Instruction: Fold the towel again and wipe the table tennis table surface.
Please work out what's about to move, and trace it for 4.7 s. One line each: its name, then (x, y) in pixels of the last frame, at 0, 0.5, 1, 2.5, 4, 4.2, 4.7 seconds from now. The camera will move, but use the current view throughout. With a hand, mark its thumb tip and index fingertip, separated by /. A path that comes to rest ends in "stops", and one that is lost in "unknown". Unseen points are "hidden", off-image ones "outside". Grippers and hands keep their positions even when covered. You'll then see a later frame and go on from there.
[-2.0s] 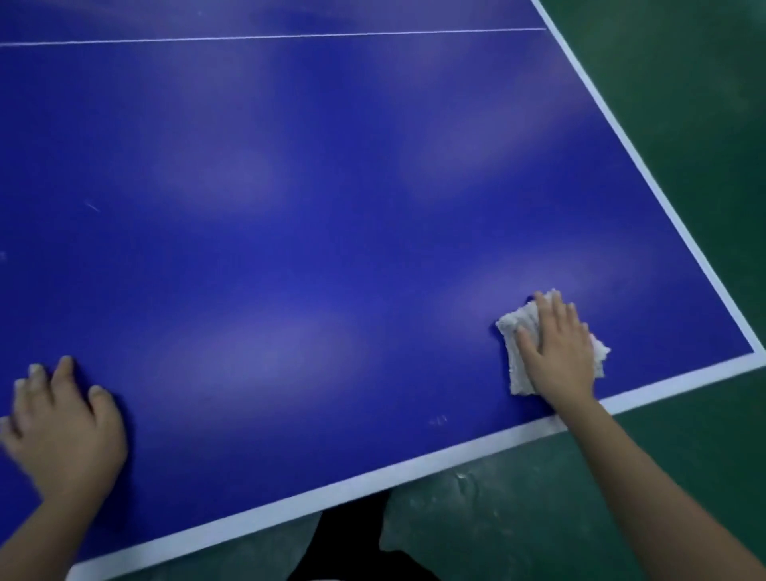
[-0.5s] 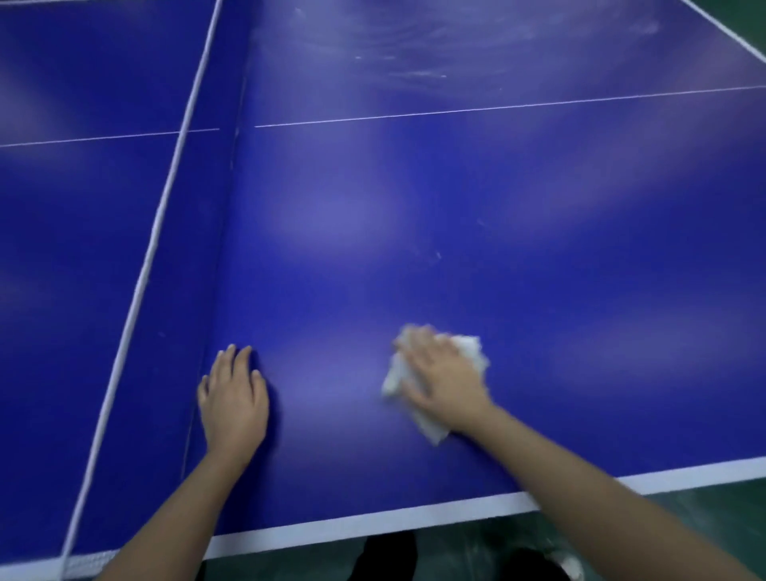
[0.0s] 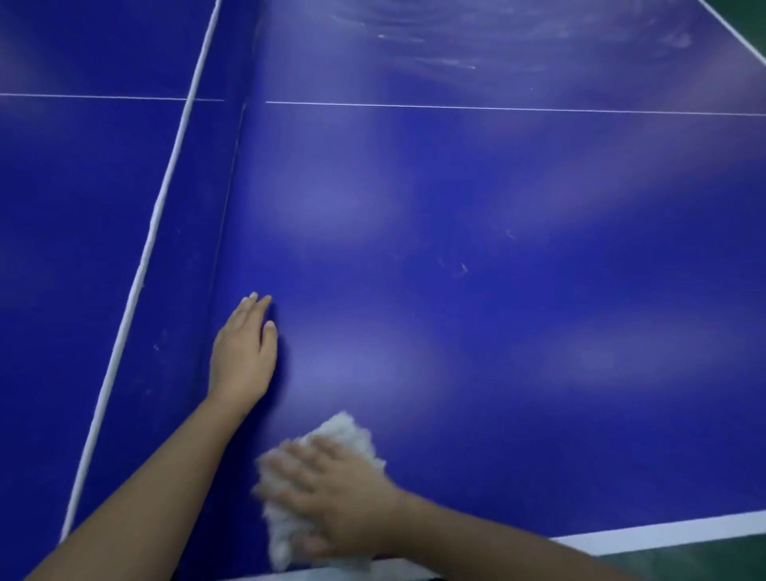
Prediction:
white cleaning towel: (321, 491) (433, 267) (457, 161) (306, 483) outside outside outside
left hand: (264, 322)/(263, 296) (296, 329)/(280, 305) (307, 322)/(300, 267) (244, 577)/(257, 559) outside outside outside
right hand: (297, 534)/(275, 475) (401, 261)/(407, 235) (431, 142)/(447, 130) (306, 529)/(256, 496) outside outside outside

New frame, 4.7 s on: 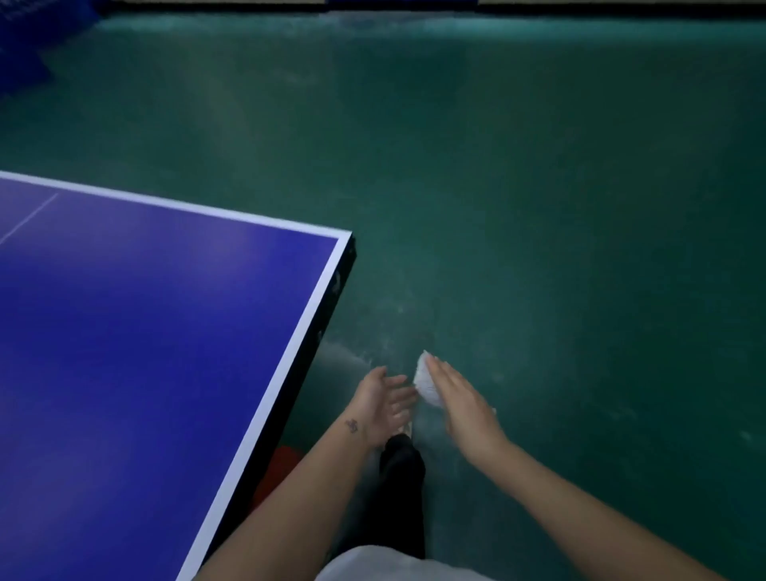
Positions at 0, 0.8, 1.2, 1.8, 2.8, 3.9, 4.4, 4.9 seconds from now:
white cleaning towel: (431, 383) (383, 182) (331, 138) (184, 133) (14, 190) outside outside outside
left hand: (388, 372)/(412, 384) (355, 182)/(356, 183) (307, 150)/(302, 152) (156, 149)/(148, 154) (10, 225)/(1, 235) outside outside outside
right hand: (458, 398)/(434, 342) (390, 183)/(373, 165) (325, 138)/(314, 130) (172, 132)/(164, 129) (31, 186)/(3, 209) outside outside outside

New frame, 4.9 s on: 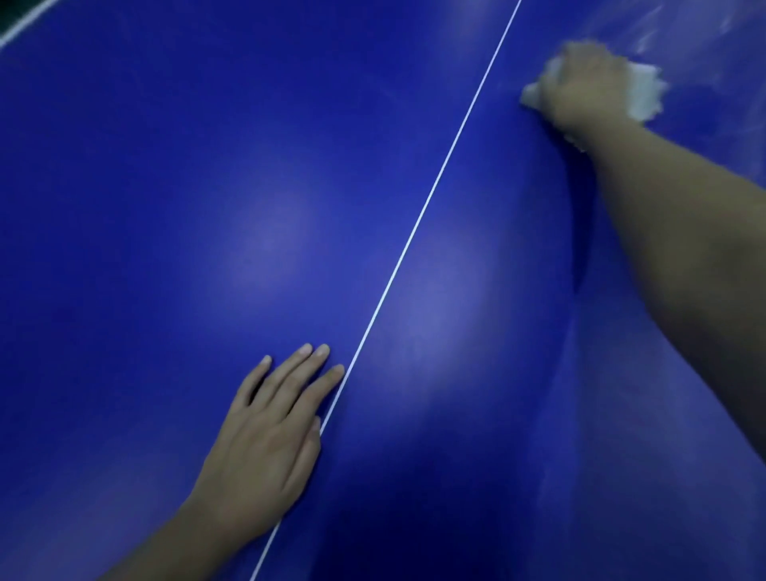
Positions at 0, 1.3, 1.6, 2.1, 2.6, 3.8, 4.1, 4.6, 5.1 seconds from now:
white cleaning towel: (595, 96) outside outside outside outside outside (618, 467) (634, 276) outside
left hand: (309, 414)/(334, 369) (268, 528)/(301, 467) (254, 557)/(286, 491) (257, 562)/(288, 496) (267, 575)/(291, 498) (445, 354)/(439, 298) (452, 351)/(440, 293) (460, 358)/(441, 294) (463, 357)/(444, 293)
right hand: (529, 85)/(533, 81) outside outside outside outside outside (579, 508)/(538, 429) (581, 278)/(581, 223) outside

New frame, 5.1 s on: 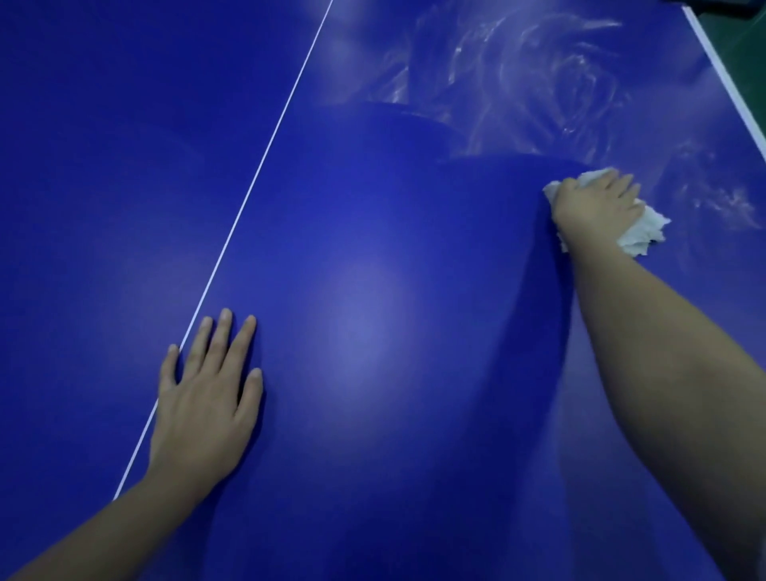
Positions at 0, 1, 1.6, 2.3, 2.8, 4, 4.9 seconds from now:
white cleaning towel: (607, 216) (594, 555) outside outside outside outside outside
left hand: (254, 367)/(244, 316) (262, 411)/(257, 358) outside outside outside (501, 568)/(487, 508) outside/(498, 518)
right hand: (580, 185)/(622, 181) (530, 539)/(547, 467) outside outside outside outside outside

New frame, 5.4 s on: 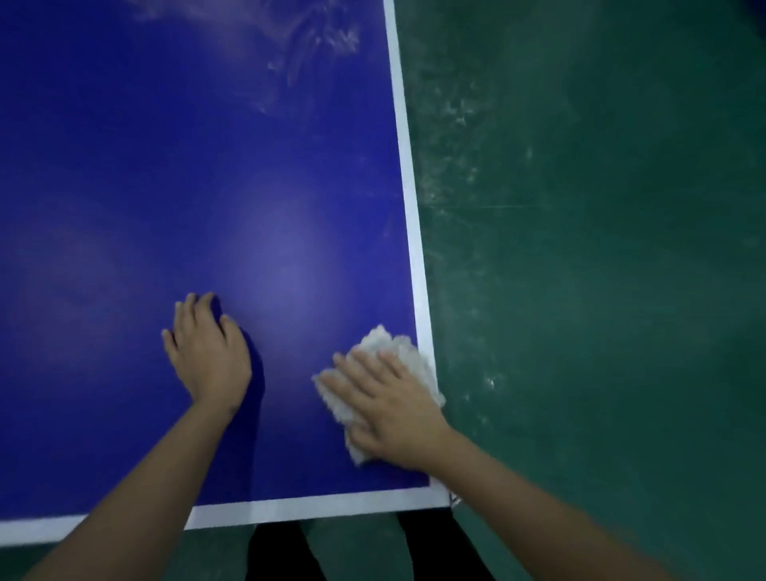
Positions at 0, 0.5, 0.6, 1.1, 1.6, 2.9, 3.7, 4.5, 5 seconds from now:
white cleaning towel: (378, 393) (350, 407) (334, 379) (336, 292) (338, 101) (258, 19) outside (378, 36) (333, 0)
left hand: (217, 317)/(205, 295) (204, 355)/(172, 333) (203, 357)/(170, 336) (205, 358)/(172, 338) (203, 351)/(175, 344) (231, 159)/(204, 175) (241, 135)/(206, 138) (242, 132)/(207, 139) (238, 145)/(208, 158)
right hand: (351, 422)/(332, 375) (350, 453)/(305, 426) (338, 420)/(287, 403) (325, 324)/(285, 310) (313, 108)/(302, 84) (244, 33)/(219, 19) outside (360, 51)/(338, 33) (329, 18)/(300, 14)

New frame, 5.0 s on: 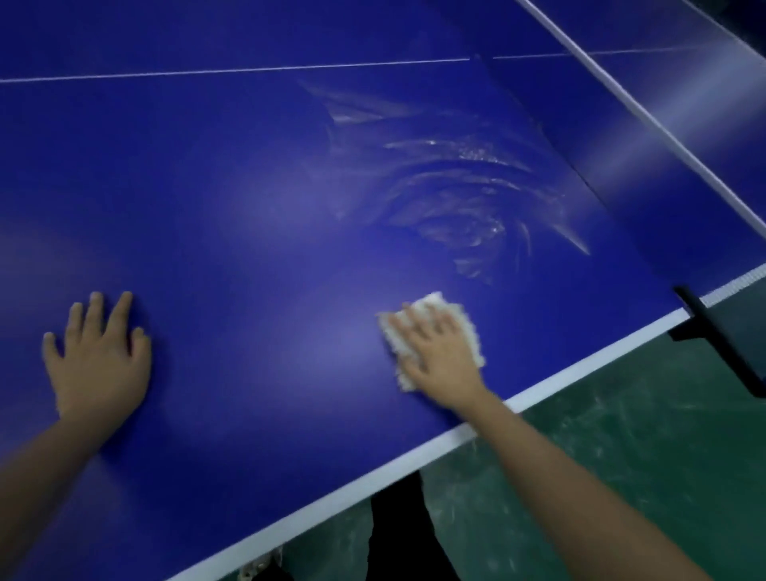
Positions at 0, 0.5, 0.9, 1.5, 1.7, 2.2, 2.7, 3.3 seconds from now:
white cleaning towel: (432, 343) (392, 347) (484, 166) (369, 112) (329, 148) (390, 91) (296, 85) (366, 253)
left hand: (139, 326)/(126, 299) (225, 279)/(194, 263) (261, 244)/(240, 220) (271, 233)/(243, 218) (269, 237)/(242, 222) (268, 237)/(243, 218) (266, 241)/(241, 222) (267, 241)/(239, 229)
right hand: (401, 349)/(390, 311) (386, 386)/(349, 344) (461, 158)/(467, 140) (346, 108)/(344, 96) (306, 148)/(293, 131) (369, 83)/(381, 81) (273, 88)/(266, 80) (367, 275)/(333, 260)

